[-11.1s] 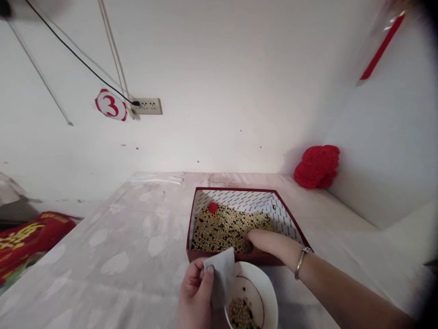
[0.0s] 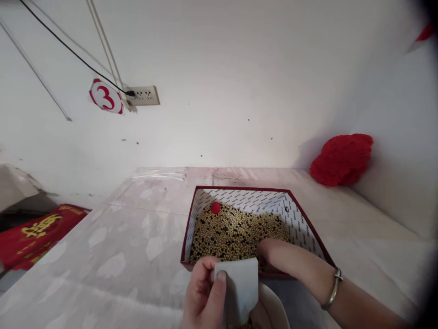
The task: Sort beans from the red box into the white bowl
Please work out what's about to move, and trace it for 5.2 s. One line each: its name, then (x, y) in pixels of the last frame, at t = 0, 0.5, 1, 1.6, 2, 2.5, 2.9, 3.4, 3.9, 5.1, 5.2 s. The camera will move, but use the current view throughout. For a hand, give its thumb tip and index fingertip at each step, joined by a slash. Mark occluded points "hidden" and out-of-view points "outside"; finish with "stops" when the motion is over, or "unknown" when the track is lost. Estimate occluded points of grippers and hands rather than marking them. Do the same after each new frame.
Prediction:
white tissue: (239, 287) (229, 262) (263, 255) (257, 256) (256, 258) (237, 238) (234, 233) (234, 232) (235, 232) (241, 239) (242, 234)
left hand: (223, 269)/(221, 273) (223, 255)/(220, 261) (260, 259)/(252, 261) (254, 248)/(248, 250) (254, 248)/(247, 250) (229, 223)/(225, 228) (226, 219)/(225, 223) (225, 218)/(224, 221) (228, 218)/(226, 222) (240, 225)/(237, 227) (236, 223)/(233, 224)

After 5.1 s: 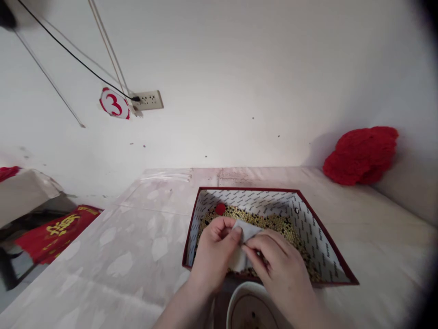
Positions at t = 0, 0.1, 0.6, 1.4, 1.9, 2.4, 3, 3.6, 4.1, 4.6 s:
white tissue: (243, 240) (244, 236) (242, 235) (242, 230) (244, 230) (244, 232) (239, 227) stops
left hand: (242, 226)/(239, 228) (238, 224)/(235, 224) (233, 220)/(232, 221) (233, 218)/(231, 219) (239, 222)/(238, 221) (243, 225)/(241, 224) (227, 216)/(224, 218) stops
right hand: (250, 244)/(251, 252) (245, 257)/(247, 266) (260, 254)/(255, 251) (261, 228)/(260, 228) (246, 234)/(252, 241) (249, 231)/(257, 241) (262, 270)/(268, 279) (267, 260)/(264, 259) (259, 266)/(260, 260) (258, 265)/(259, 260)

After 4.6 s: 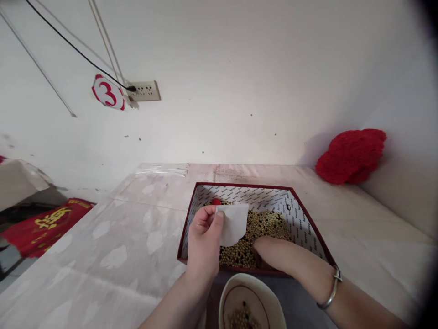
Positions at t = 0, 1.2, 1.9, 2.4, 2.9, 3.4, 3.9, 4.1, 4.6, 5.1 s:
white tissue: (233, 224) (239, 235) (241, 235) (242, 237) (234, 226) stops
left hand: (222, 211)/(221, 213) (239, 221)/(237, 223) (242, 224)/(239, 226) (234, 217)/(233, 221) (226, 212)/(224, 215) stops
right hand: (250, 259)/(252, 254) (246, 238)/(243, 240) (248, 237)/(248, 247) (259, 238)/(262, 249) (260, 244)/(257, 250) (260, 264)/(256, 266) (249, 262)/(250, 258) (249, 264)/(251, 260) (251, 270)/(252, 263) (250, 268)/(253, 264)

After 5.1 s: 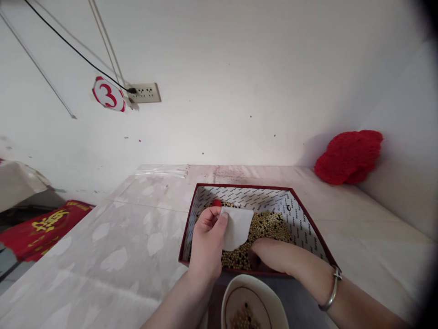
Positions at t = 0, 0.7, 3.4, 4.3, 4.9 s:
left hand: (226, 212)/(225, 215) (226, 212)/(225, 214) (226, 212)/(225, 215) (224, 210)/(224, 214) (238, 224)/(241, 223)

